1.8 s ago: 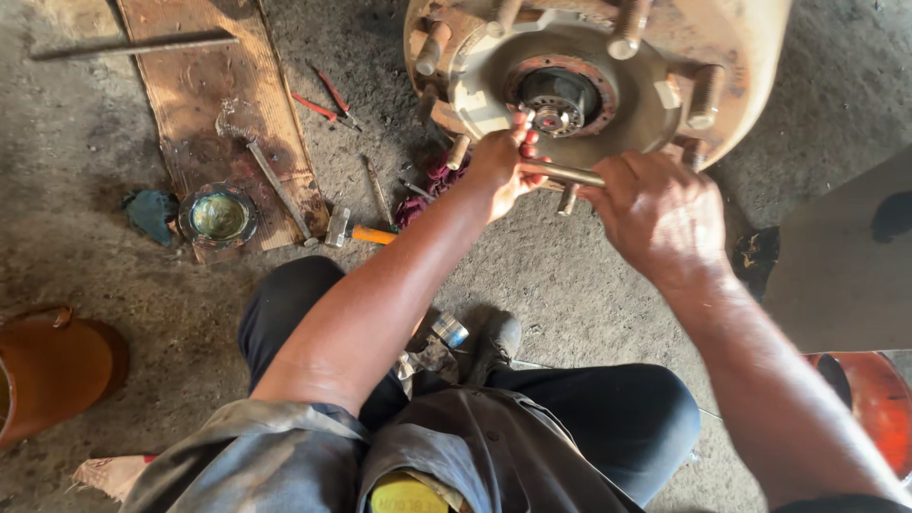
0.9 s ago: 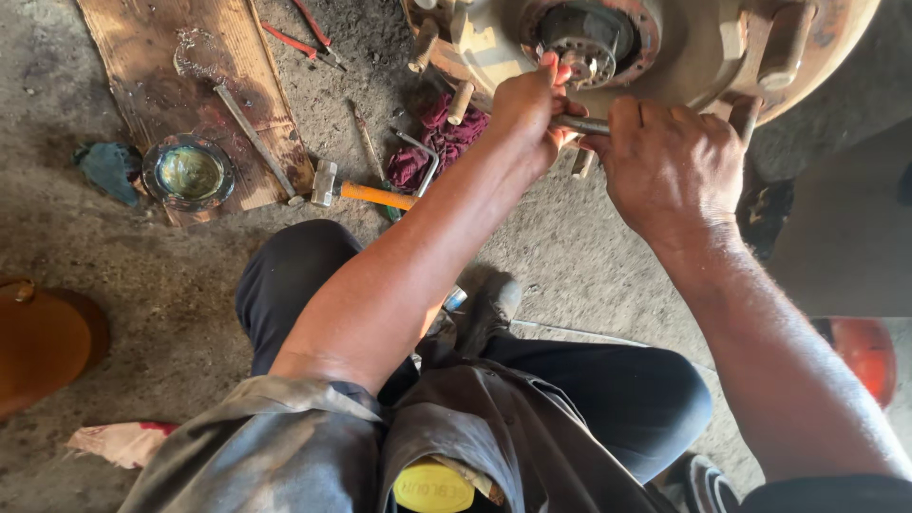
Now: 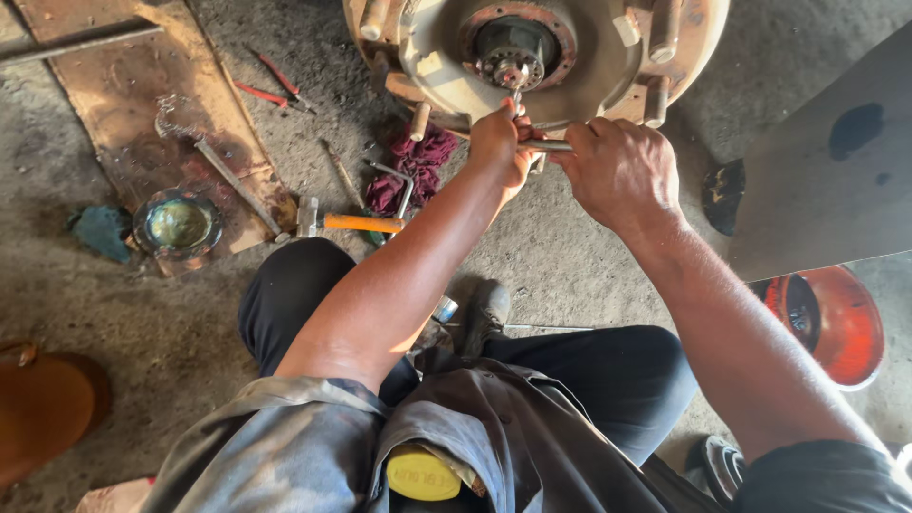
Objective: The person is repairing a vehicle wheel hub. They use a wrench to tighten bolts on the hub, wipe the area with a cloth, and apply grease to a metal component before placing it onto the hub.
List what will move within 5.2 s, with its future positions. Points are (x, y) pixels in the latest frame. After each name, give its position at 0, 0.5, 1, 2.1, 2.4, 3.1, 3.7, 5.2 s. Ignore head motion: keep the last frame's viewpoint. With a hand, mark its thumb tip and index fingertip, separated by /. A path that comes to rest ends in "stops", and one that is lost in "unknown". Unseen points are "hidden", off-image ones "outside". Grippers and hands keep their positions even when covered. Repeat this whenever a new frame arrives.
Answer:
L-shaped steel socket wrench: (546, 144) (558, 156) (568, 141) (578, 144) (590, 147) (588, 149) (521, 232) hidden
left hand: (510, 100)/(521, 105) (518, 101)/(528, 110) (540, 89)/(525, 96) (528, 91)/(547, 105) (549, 79)/(561, 93) (555, 65)/(555, 86) (453, 251)/(432, 237) unknown
right hand: (554, 159)/(583, 147) (554, 165)/(592, 155) (547, 164)/(554, 146) (563, 157)/(598, 140) (562, 143)/(596, 139) (537, 148)/(539, 146) (376, 240)/(388, 244) (479, 313)/(477, 305)

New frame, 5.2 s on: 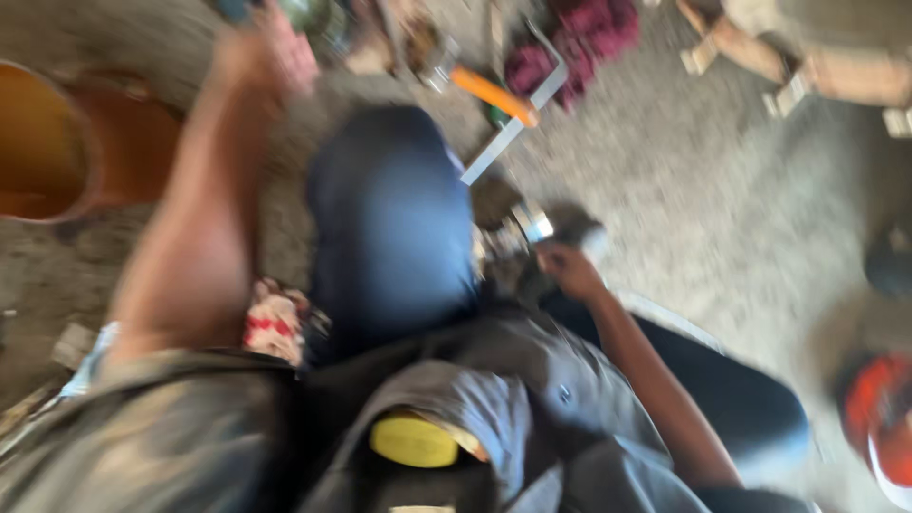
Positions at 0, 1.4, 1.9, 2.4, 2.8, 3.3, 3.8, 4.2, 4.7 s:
black grease-filled hub cap: hidden (571, 92) (547, 93) (584, 141) (596, 168) (609, 165) (544, 178) (538, 190) (532, 200)
orange-brown gasket ring: (110, 389) (110, 389) (110, 389) (110, 389) (116, 319) (82, 294) (575, 195) (627, 221) (618, 222)
right hand: (539, 260)/(538, 250) (515, 140)/(441, 130) (527, 124)/(481, 102) (576, 150)/(529, 128) (600, 172)/(553, 146) (618, 169)/(563, 142) (658, 175)/(613, 160) (663, 195)/(620, 180) (658, 207)/(620, 185)

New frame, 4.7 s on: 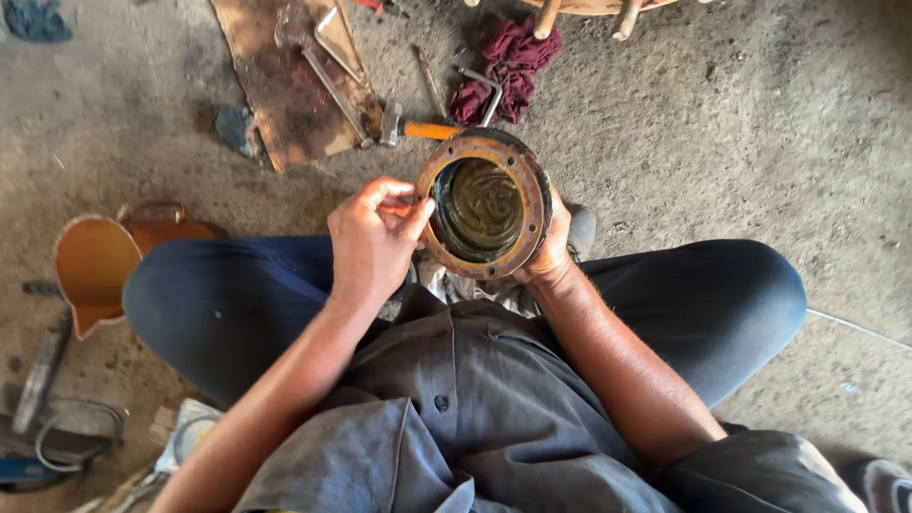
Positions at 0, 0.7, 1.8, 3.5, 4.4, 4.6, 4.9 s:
black grease-filled hub cap: (484, 200) (485, 206) (453, 212) (459, 219) hidden hidden hidden
orange-brown gasket ring: (480, 207) (470, 209) (432, 218) (432, 228) hidden hidden hidden
left hand: (432, 203)/(416, 191) (428, 208)/(409, 171) (418, 203)/(405, 191) (410, 216)/(413, 208) unknown
right hand: (541, 177)/(502, 168) (542, 185)/(501, 173) (510, 183)/(500, 171) (530, 194)/(513, 186) unknown

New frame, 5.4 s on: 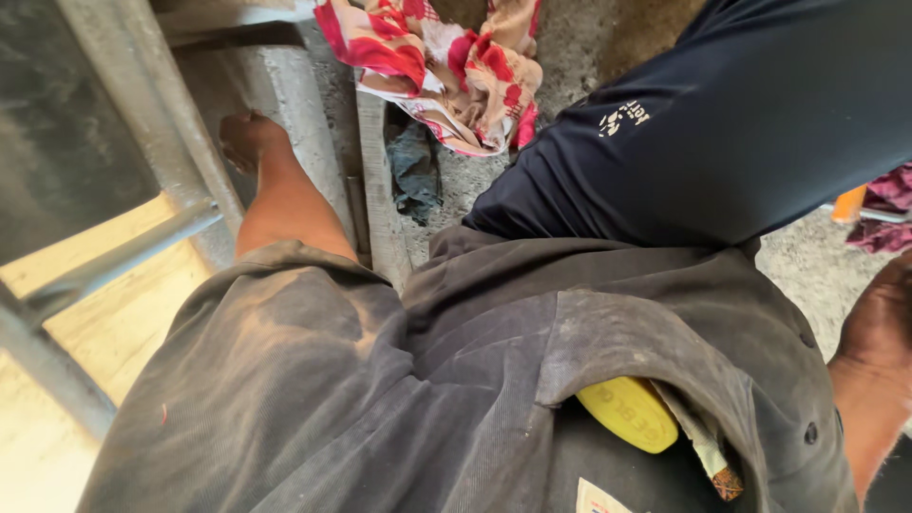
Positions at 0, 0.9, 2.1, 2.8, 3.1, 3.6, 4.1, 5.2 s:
left hand: (258, 110)/(258, 114) (463, 51)/(469, 27) outside outside outside outside outside outside
right hand: outside/(900, 256) outside outside outside outside outside outside outside

